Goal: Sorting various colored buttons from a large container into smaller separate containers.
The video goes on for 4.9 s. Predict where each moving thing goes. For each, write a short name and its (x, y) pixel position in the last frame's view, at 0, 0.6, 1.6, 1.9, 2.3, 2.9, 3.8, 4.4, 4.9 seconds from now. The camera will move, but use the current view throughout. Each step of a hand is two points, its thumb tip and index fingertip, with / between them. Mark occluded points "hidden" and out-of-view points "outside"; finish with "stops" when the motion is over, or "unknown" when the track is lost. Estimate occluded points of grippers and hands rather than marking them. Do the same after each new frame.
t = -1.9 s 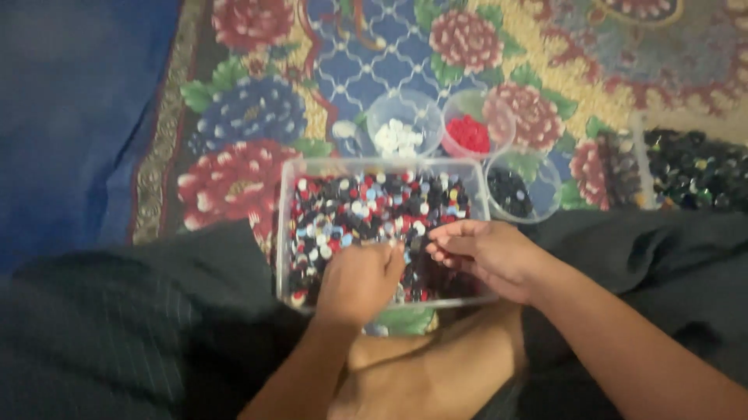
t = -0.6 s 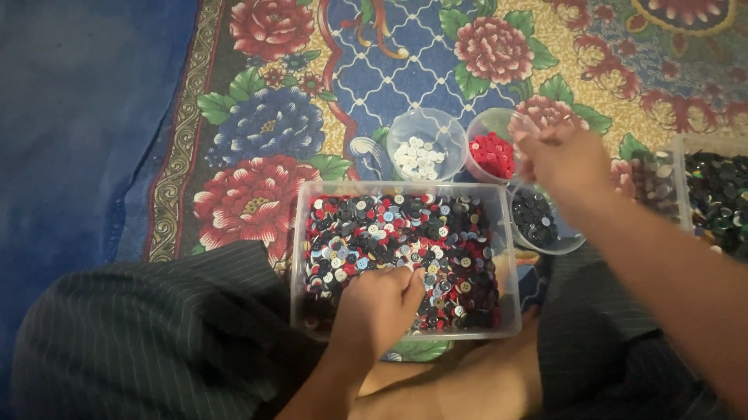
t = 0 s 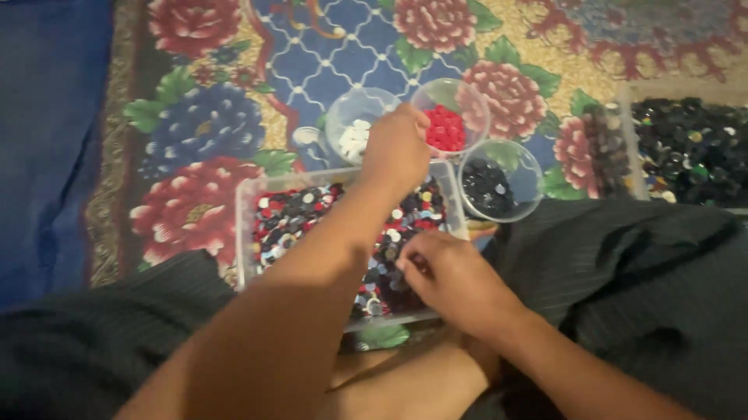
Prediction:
left hand: (421, 148)/(423, 131) (439, 109)/(442, 66) (460, 103)/(446, 77) (392, 168)/(389, 179) (337, 252)/(307, 220) (321, 242)/(314, 222) (340, 251)/(313, 218) (362, 267)/(352, 247) (365, 270)/(359, 256)
right hand: (409, 269)/(408, 264) (413, 263)/(412, 260) (412, 258)/(410, 245) (409, 251)/(415, 193) (382, 241)/(371, 206) (380, 275)/(349, 255) (381, 261)/(362, 218) (394, 279)/(372, 261) (390, 261)/(382, 268)

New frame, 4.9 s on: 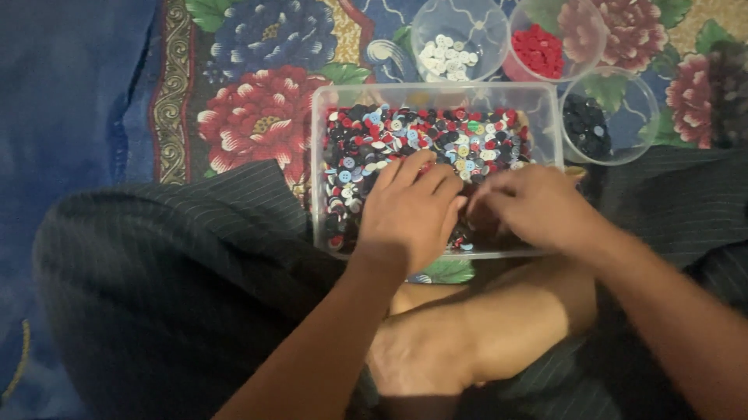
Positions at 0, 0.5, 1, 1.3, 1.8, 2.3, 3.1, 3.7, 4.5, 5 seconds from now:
left hand: (463, 200)/(454, 187) (462, 194)/(452, 187) (461, 199)/(452, 177) (455, 192)/(454, 173) (446, 199)/(436, 189) (440, 201)/(428, 206) (449, 169)/(439, 162) (442, 153)/(438, 154) (422, 149)/(429, 157) (436, 157)/(426, 135)
right hand: (485, 196)/(471, 204) (490, 190)/(461, 174) (494, 188)/(467, 174) (494, 182)/(467, 158) (487, 181)/(458, 167) (496, 165)/(471, 144) (473, 176)/(477, 165) (489, 171)/(500, 166) (484, 180)/(495, 175) (505, 161)/(493, 162)

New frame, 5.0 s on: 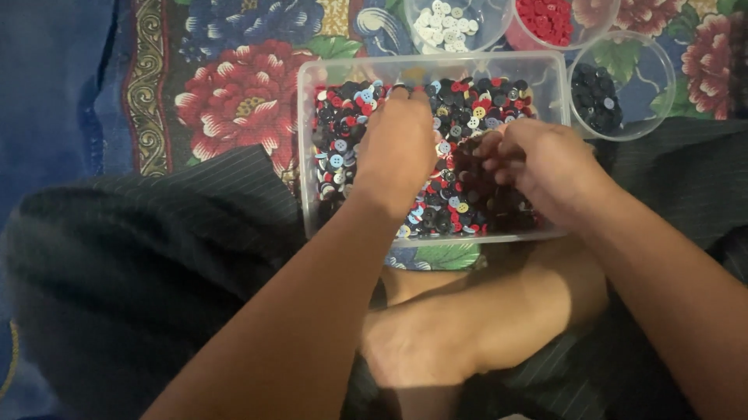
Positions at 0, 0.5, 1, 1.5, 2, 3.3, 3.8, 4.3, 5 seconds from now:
small bunch of red buttons: hidden hidden (423, 146) (402, 147) hidden (421, 169) hidden hidden (420, 168)
small bunch of red buttons: hidden hidden hidden (475, 148) hidden hidden hidden hidden (461, 159)
left hand: (426, 139)/(415, 116) (422, 132)/(417, 132) (422, 138)/(424, 134) (397, 126)/(415, 135) (425, 144)/(418, 133) (419, 159)/(412, 150) (436, 154)/(427, 165) (428, 154)/(413, 154) (415, 155)/(428, 161)
right hand: (498, 140)/(485, 142) (459, 164)/(457, 160) (469, 156)/(481, 141) (457, 163)/(461, 150) (457, 170)/(456, 153) (484, 152)/(479, 148) (455, 175)/(470, 176) (453, 176)/(453, 162) (443, 177)/(451, 164)

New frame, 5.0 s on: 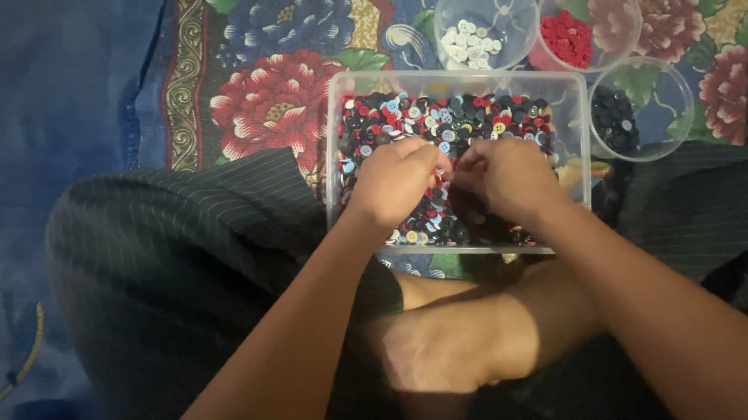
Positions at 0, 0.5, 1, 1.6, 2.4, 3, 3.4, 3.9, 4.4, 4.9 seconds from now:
small bunch of red buttons: (477, 167) hidden hidden hidden hidden hidden (502, 129) (492, 156) (483, 179) (484, 186)
left hand: (437, 159)/(446, 166) (451, 109)/(447, 149) (444, 169)/(439, 164) (429, 154)/(437, 139) (438, 183)/(438, 178) (439, 181)/(448, 179) (445, 188)/(447, 182) (455, 164)/(450, 179) (448, 177)/(445, 199) (471, 171)/(449, 193)
right hand: (459, 184)/(466, 171) (483, 149)/(474, 156) (465, 172)/(470, 160) (470, 168)/(475, 161) (495, 141)/(500, 135) (485, 178)/(472, 165) (496, 137)/(499, 138) (515, 168)/(497, 174) (473, 200)/(470, 190) (506, 156)/(498, 158)

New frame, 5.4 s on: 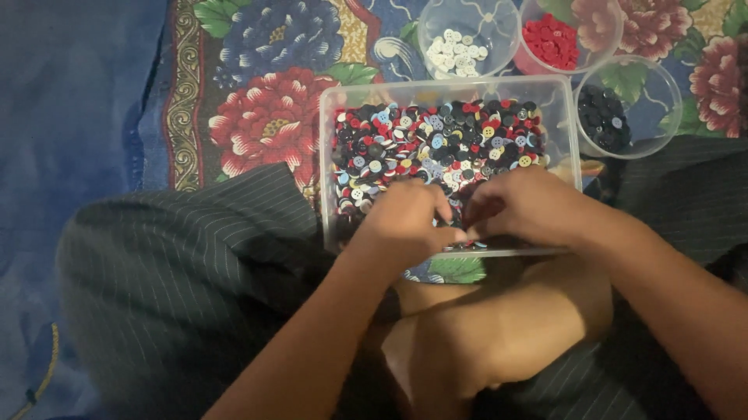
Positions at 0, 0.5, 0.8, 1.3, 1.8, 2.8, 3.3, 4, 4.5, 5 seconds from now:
small bunch of red buttons: (477, 195) (478, 202) (515, 161) (520, 161) (512, 126) (594, 76) (635, 51) hidden hidden hidden
left hand: (454, 239)/(439, 222) (444, 228)/(437, 205) (465, 233)/(461, 225) (464, 207)/(457, 208) (467, 185)/(476, 179) (515, 119)/(510, 124) (574, 22)/(557, 31) (473, 151)/(473, 148) (459, 209)/(459, 205) (442, 207)/(443, 202)
right hand: (485, 234)/(476, 225) (482, 211)/(479, 214) (508, 172)/(501, 183) (516, 173)/(506, 178) (515, 134)/(513, 138) (631, 34)/(624, 20) (646, 43)/(639, 32) (533, 161)/(518, 147) (493, 218)/(478, 209) (498, 203)/(479, 187)

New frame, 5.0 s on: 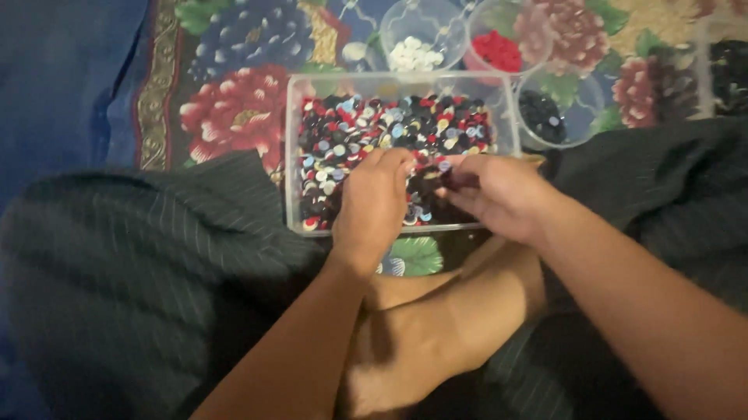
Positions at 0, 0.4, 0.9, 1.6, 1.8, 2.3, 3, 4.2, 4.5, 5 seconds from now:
few red buttons: hidden (446, 174) (448, 156) (436, 157) (439, 155) hidden hidden hidden hidden hidden
cream four-hole button: hidden hidden (443, 175) (420, 180) (416, 187) hidden hidden hidden hidden hidden
left hand: (409, 166)/(410, 165) (408, 155)/(406, 155) (415, 175)/(408, 173) (430, 194)/(409, 178) (423, 193)/(414, 181) (368, 185)/(383, 154) (414, 181)/(403, 198) (363, 193)/(386, 170) (388, 189)/(388, 177) (388, 181)/(384, 179)
right hand: (458, 170)/(442, 160) (453, 180)/(445, 157) (455, 171)/(448, 154) (437, 169)/(432, 156) (440, 160)/(434, 151) (447, 158)/(434, 153) (428, 178)/(440, 170) (449, 173)/(442, 154) (424, 192)/(428, 180) (418, 180)/(425, 174)

